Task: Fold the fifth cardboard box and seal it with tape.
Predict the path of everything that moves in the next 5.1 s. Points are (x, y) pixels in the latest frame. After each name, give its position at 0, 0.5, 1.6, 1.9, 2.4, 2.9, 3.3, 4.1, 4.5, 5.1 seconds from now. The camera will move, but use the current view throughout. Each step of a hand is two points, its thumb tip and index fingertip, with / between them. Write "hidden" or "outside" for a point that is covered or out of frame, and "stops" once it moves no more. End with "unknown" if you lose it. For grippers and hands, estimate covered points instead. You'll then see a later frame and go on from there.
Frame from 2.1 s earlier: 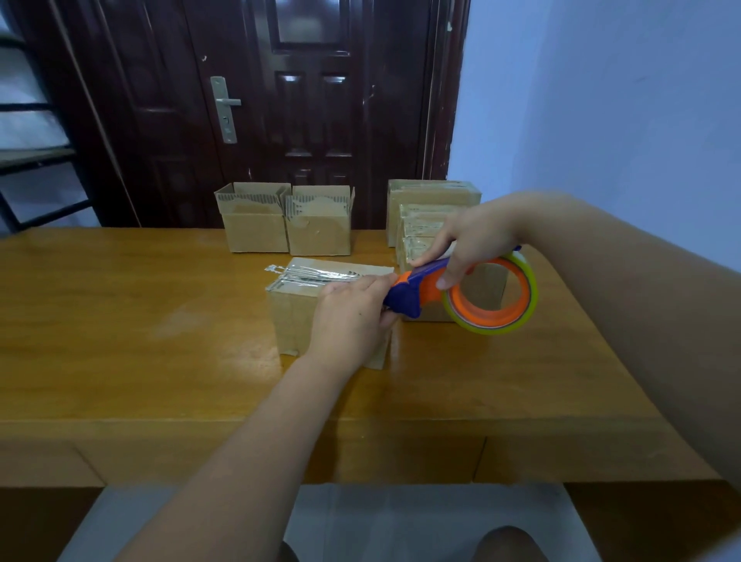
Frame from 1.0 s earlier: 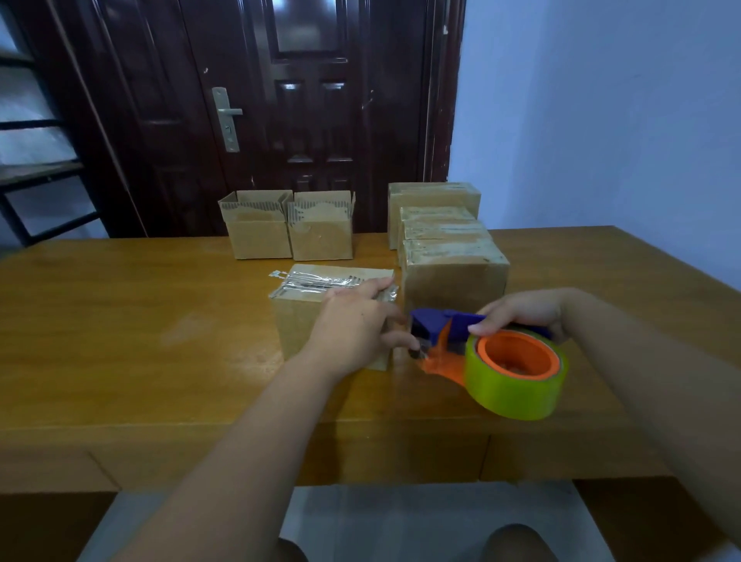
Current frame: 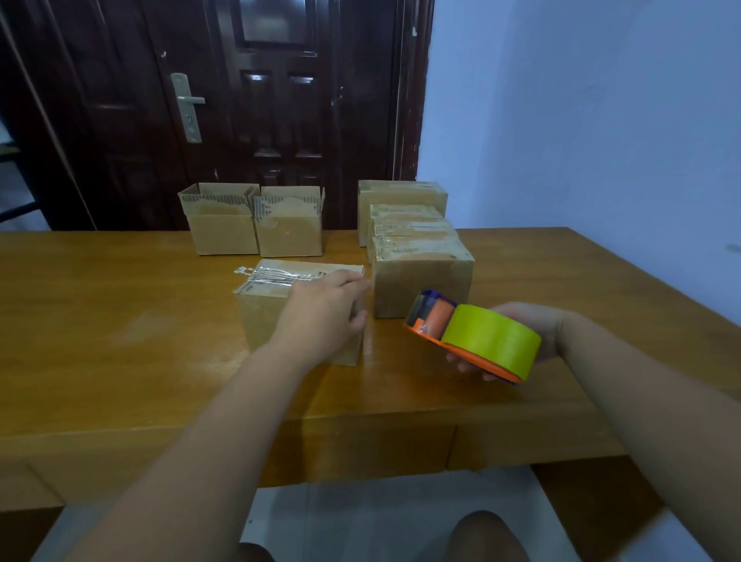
small cardboard box: (300, 309) (296, 312) (307, 314) (312, 304) (292, 294) (287, 279) (291, 285) (288, 291) (299, 299) (304, 327)
blue and orange tape dispenser with tape roll: (472, 336) (466, 344) (451, 354) stops
left hand: (367, 301)/(371, 267) (364, 298)/(364, 267) (256, 281)/(260, 284) (262, 273)/(261, 271) (249, 250)/(225, 242) (215, 249)/(233, 260) (222, 258)/(236, 263) (233, 273)/(230, 279) (255, 280)/(219, 278) (258, 297)/(254, 277)
right hand: (467, 323)/(450, 346) (458, 318)/(464, 335) (357, 274)/(355, 293) (346, 273)/(359, 279) (336, 278)/(318, 282) (344, 286)/(339, 306) (348, 308)/(338, 311) (351, 265)/(350, 298) (330, 263)/(350, 277) (322, 252)/(312, 270)

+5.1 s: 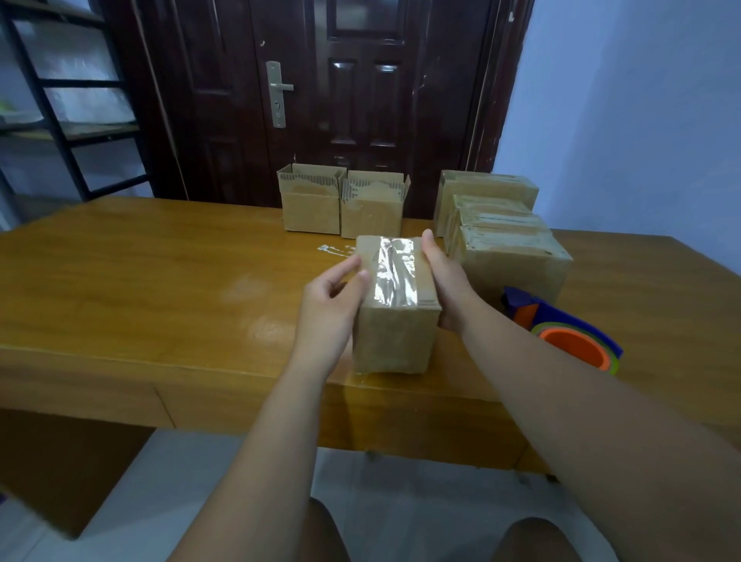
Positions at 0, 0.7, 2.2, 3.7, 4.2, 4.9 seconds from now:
blue and orange tape dispenser with tape roll: (565, 336) (565, 336) (609, 322) (578, 302) (532, 304) (506, 307)
left hand: (363, 269)/(357, 251) (382, 273)/(377, 254) (519, 287)/(528, 298) (360, 269)/(376, 278) (352, 288)/(366, 310) (346, 290)/(357, 309)
right hand: (419, 235)/(402, 252) (506, 238)/(492, 239) (546, 338)/(582, 286) (526, 314)/(520, 235) (495, 313)/(487, 235) (481, 312)/(469, 248)

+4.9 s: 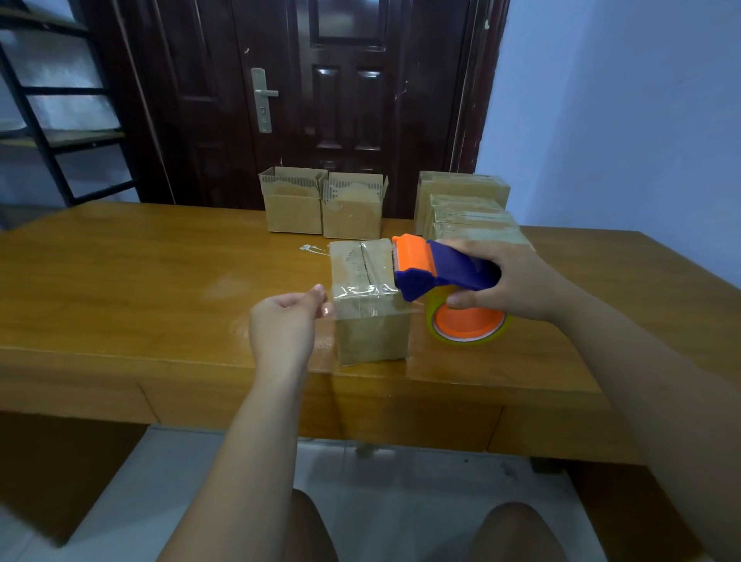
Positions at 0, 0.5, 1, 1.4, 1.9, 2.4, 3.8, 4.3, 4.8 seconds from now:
blue and orange tape dispenser with tape roll: (453, 287) (451, 303) (446, 307) (452, 307) (473, 297) (516, 312) (493, 329) (511, 381) (520, 355)
left hand: (319, 282)/(328, 299) (330, 304)/(333, 306) (354, 320)/(322, 283) (388, 318)/(376, 270) (360, 325)/(367, 289) (361, 314)/(367, 285) (414, 354)/(405, 312) (445, 342)/(432, 290) (426, 318)/(437, 255)
right hand: (442, 298)/(432, 240) (443, 308)/(435, 256) (436, 305)/(430, 262) (442, 302)/(435, 260) (461, 307)/(444, 239) (500, 321)/(484, 256) (460, 323)/(438, 311) (488, 352)/(468, 379) (508, 336)/(471, 360)

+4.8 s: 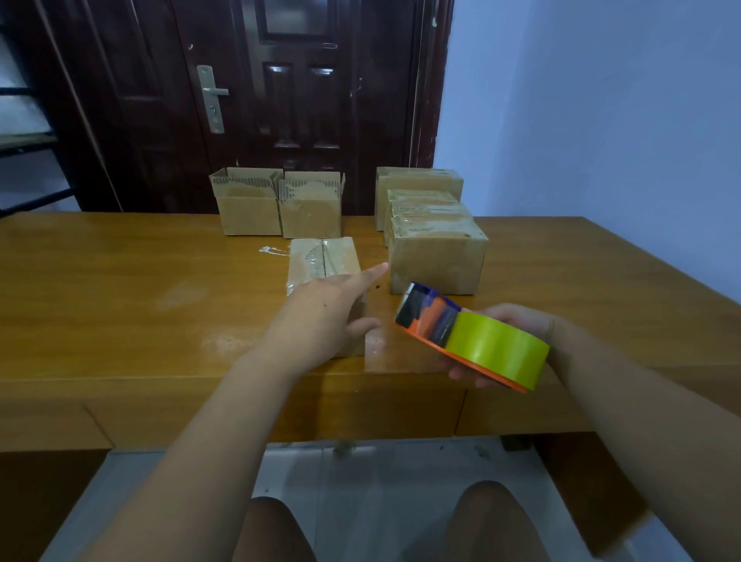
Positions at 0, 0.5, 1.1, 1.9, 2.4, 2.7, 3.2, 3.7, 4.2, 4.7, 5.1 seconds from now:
small cardboard box: (324, 295) (326, 296) (326, 296) (326, 297) (325, 297) (325, 296) (325, 296) (327, 294) (320, 295) (301, 249) (305, 275)
blue and orange tape dispenser with tape roll: (475, 340) (456, 320) (432, 313) stops
left hand: (385, 311)/(392, 248) (349, 293)/(373, 257) (347, 292)/(387, 236) (287, 303)/(297, 280) (308, 300)/(300, 288) (310, 304)/(295, 288) (315, 283)/(318, 271) (332, 298)/(314, 282) (281, 272)/(300, 267) (210, 240)/(227, 234) (232, 265)/(257, 271)
right hand: (463, 322)/(432, 348) (446, 294)/(447, 305) (402, 269)/(379, 251) (371, 297)/(352, 271) (358, 298)/(348, 278) (348, 301)/(345, 285) (344, 285)/(348, 286) (338, 308)/(345, 283) (344, 292)/(354, 267) (346, 242)/(342, 234) (355, 226)/(338, 236)

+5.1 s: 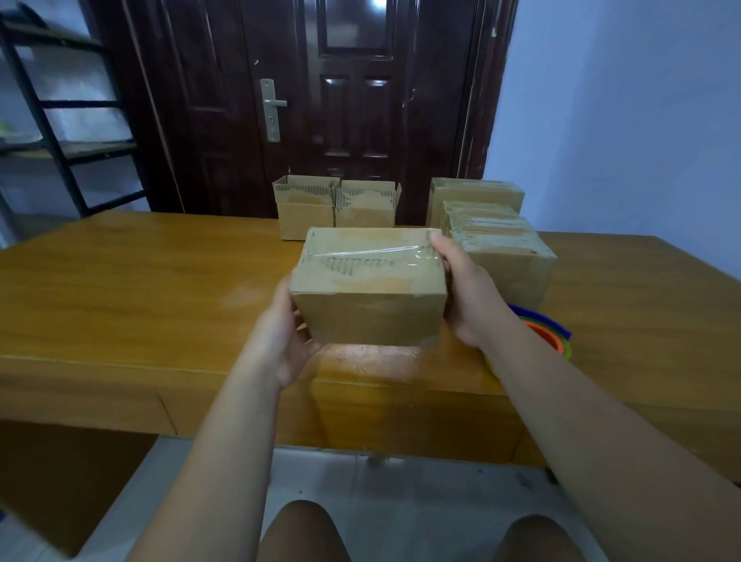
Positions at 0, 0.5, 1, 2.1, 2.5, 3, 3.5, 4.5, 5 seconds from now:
small cardboard box: (370, 285) (365, 280) (366, 304) stops
blue and orange tape dispenser with tape roll: (542, 331) (542, 331) (542, 331) (530, 345) (540, 331) (564, 337) (610, 342) (526, 285) (495, 282)
left hand: (302, 271)/(324, 278) (341, 286)/(308, 239) (358, 307)/(333, 266) (496, 310)/(489, 321) (454, 309)/(445, 300) (473, 293)/(478, 296) (482, 290)/(456, 270) (314, 274)/(266, 260) (318, 273)/(260, 256)
right hand: (425, 238)/(404, 247) (399, 228)/(409, 228) (393, 271)/(390, 254) (541, 339)/(544, 333) (544, 334)/(548, 311) (530, 352)/(544, 307) (528, 361)/(561, 313) (484, 298)/(480, 223) (476, 291)/(468, 220)

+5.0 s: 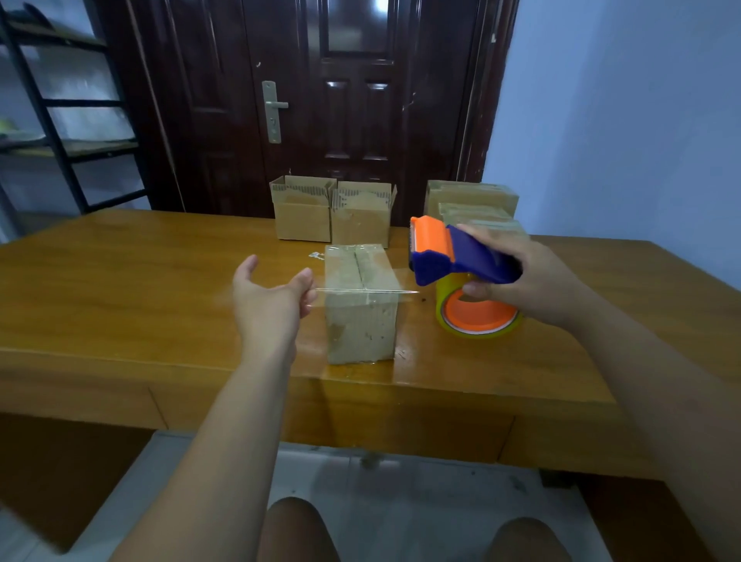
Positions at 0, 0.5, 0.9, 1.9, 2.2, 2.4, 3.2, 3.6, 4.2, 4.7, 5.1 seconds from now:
blue and orange tape dispenser with tape roll: (468, 278) (456, 292) (443, 305) (444, 307) (468, 293) (471, 296) (500, 317) (487, 324) (498, 353) (511, 365) (508, 337)
left hand: (307, 271)/(251, 253) (311, 285)/(249, 272) (317, 288)/(255, 263) (386, 316)/(374, 262) (372, 310)/(370, 290) (368, 312)/(369, 288) (371, 314)/(371, 293) (380, 308)/(386, 267) (420, 351)/(410, 316) (427, 301)/(430, 249) (417, 314)/(422, 268)
right hand: (460, 290)/(454, 221) (452, 301)/(449, 244) (441, 311)/(437, 259) (436, 309)/(441, 266) (467, 294)/(460, 239) (465, 303)/(456, 241) (499, 320)/(485, 265) (462, 316)/(432, 275) (476, 338)/(453, 330) (500, 337)/(486, 344) (502, 317)/(500, 333)

